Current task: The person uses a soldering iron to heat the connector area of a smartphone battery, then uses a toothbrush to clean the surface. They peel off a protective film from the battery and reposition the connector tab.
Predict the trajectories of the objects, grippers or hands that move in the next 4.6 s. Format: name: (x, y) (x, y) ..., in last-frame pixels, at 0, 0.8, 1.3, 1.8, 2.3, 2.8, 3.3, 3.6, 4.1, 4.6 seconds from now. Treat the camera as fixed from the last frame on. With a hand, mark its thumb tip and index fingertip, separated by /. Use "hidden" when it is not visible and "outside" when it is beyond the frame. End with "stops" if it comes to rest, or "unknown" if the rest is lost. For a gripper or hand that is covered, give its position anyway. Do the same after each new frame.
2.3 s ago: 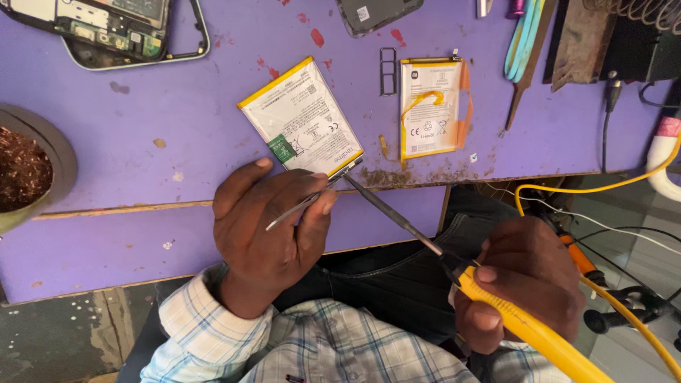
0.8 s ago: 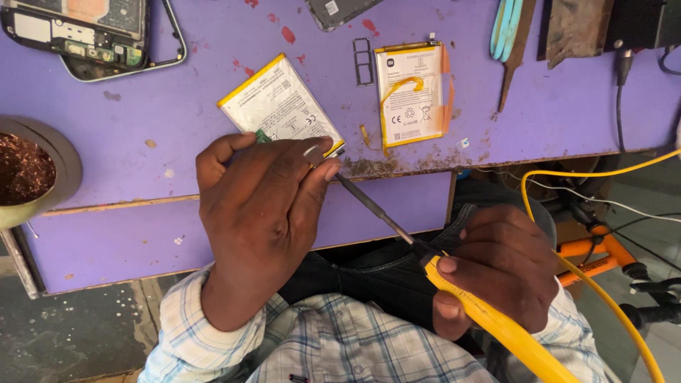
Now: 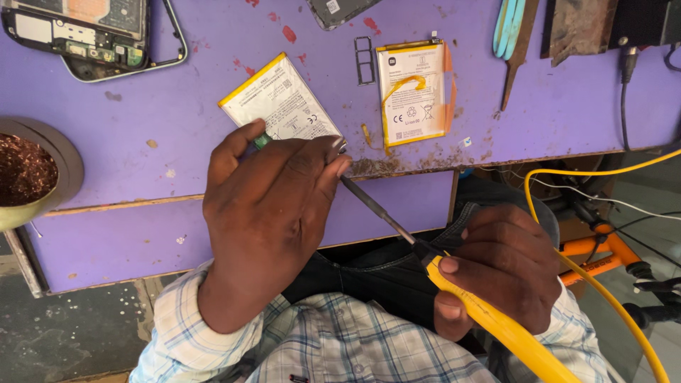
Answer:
metal tweezers: (336, 147) (331, 156) (330, 157) (329, 170) (327, 176) (326, 180) (330, 180) (338, 178) (326, 163) (341, 180)
left hand: (342, 162)/(331, 144) (346, 166)/(331, 145) (344, 167)/(332, 146) (345, 173)/(332, 147) (345, 177)/(329, 154) (340, 180)/(327, 156) (346, 181)/(333, 155) (343, 179)/(337, 154) (344, 169)/(328, 150) (343, 179)/(341, 154)

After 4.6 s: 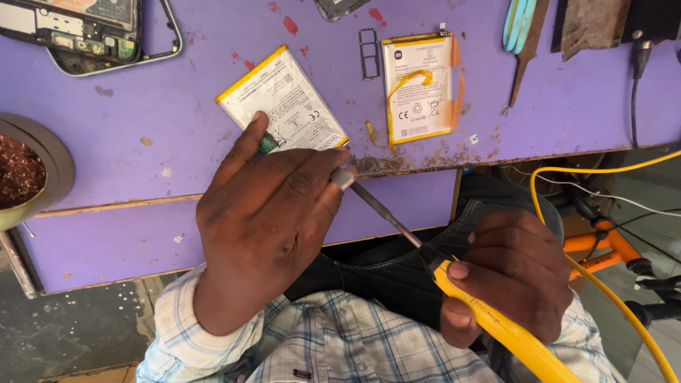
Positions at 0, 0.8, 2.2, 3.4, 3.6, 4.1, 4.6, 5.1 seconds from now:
metal tweezers: (340, 178) (331, 191) (320, 200) (327, 209) (310, 183) (315, 187) (311, 181) (308, 172)
left hand: (343, 177)/(340, 151) (346, 182)/(337, 158) (345, 178)/(335, 162) (339, 188)/(336, 175) (343, 176)/(327, 158) stops

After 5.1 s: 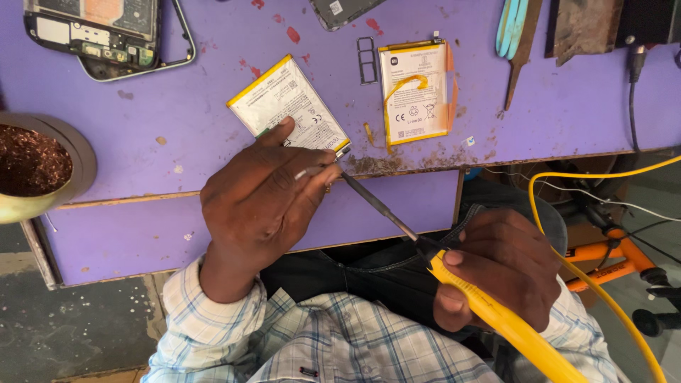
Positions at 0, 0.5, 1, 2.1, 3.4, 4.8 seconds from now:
yellow soldering iron: (458, 283) (461, 297) (463, 286) (452, 287) stops
metal tweezers: (310, 171) (305, 156) (297, 135) (300, 137) (303, 138) (307, 149)
left hand: (338, 166)/(327, 159) (332, 156)/(318, 148) (322, 148)/(307, 149) (325, 150)/(314, 141) (328, 150)/(317, 145) (329, 158)/(316, 156)
right hand: (448, 283)/(458, 251) (456, 304)/(467, 271) (454, 287)/(466, 259) (441, 291)/(451, 260) stops

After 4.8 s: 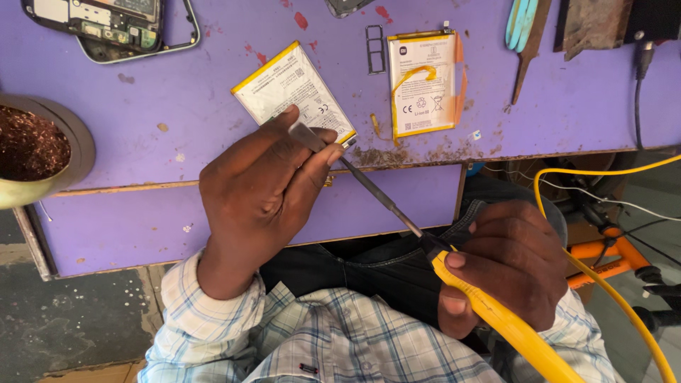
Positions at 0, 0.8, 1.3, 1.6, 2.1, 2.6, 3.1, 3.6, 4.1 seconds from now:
metal tweezers: (312, 140) (306, 118) (307, 112) (307, 109) (307, 102) (307, 95) (306, 116) (306, 159) (294, 201)
left hand: (334, 150)/(321, 148) (330, 134)/(316, 132) (332, 131)/(313, 137) (330, 129)/(314, 130) (331, 123)/(314, 126) (330, 119)/(318, 116) (330, 135)/(319, 123) (330, 161)/(313, 157) (327, 175)/(310, 166)
right hand: (449, 285)/(460, 254) (450, 286)/(459, 255) (450, 287)/(457, 253) (449, 285)/(460, 254) (446, 283)/(460, 252) (443, 282)/(456, 252) (451, 279)/(458, 252) (459, 292)/(475, 259) (454, 285)/(466, 251)

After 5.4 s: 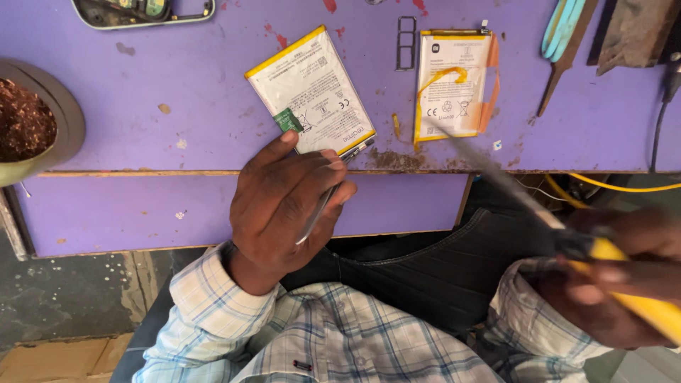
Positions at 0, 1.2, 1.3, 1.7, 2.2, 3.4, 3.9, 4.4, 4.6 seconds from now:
yellow soldering iron: (609, 264) (539, 294) (529, 291) (502, 274) (488, 260) (481, 283) (480, 287) stops
metal tweezers: (317, 213) (321, 215) (318, 215) (312, 216) (310, 214) (311, 171) (315, 191) (313, 175) (312, 171)
left hand: (353, 184)/(338, 169) (353, 183)/(335, 163) (351, 182)/(335, 159) (347, 179)/(335, 163) (345, 177)/(334, 162) (343, 163)/(329, 170) (351, 171)/(340, 159) (344, 163)/(335, 167) (344, 159)/(332, 169)
right hand: (616, 276)/(616, 228) (525, 250)/(552, 239) (529, 258)/(537, 226) (474, 255)/(525, 247) (498, 275)/(530, 243) (506, 338)/(515, 267) (506, 332)/(498, 266) (497, 319)/(498, 266) (494, 317)/(498, 266)

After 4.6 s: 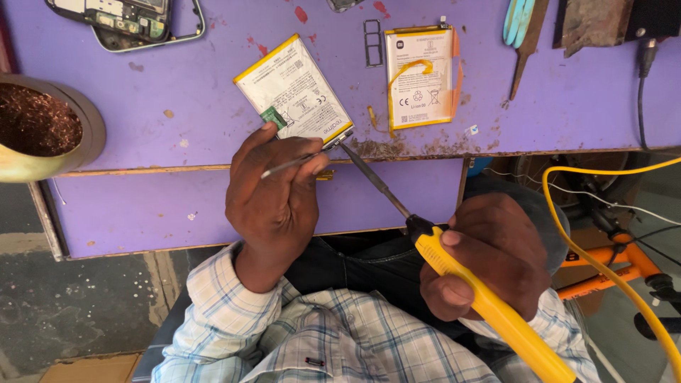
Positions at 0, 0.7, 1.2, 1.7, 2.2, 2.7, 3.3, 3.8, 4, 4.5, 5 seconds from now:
yellow soldering iron: (443, 256) (460, 256) (454, 246) (454, 246) (454, 247) (452, 248) (452, 248) (458, 252) (454, 249) (451, 252) (440, 260)
metal tweezers: (294, 163) (292, 189) (293, 179) (294, 179) (296, 178) (299, 184) (293, 184) (290, 179) (292, 178) (301, 187) (303, 186)
left hand: (322, 152)/(311, 160) (329, 171)/(313, 159) (327, 164)/(311, 151) (328, 163)/(314, 150) (326, 161)/(317, 153) (326, 161)/(319, 156) (326, 163)/(317, 156) (327, 163)/(315, 153) (329, 163)/(315, 153) (331, 162)/(321, 157) (324, 158)/(321, 156)
right hand: (453, 279)/(461, 237) (484, 298)/(494, 242) (480, 272)/(486, 229) (480, 271)/(488, 229) (474, 267)/(486, 228) (469, 266)/(487, 232) (469, 263)/(478, 232) (481, 287)/(486, 236) (472, 273)/(481, 233) (473, 287)/(474, 238) (453, 286)/(450, 239)

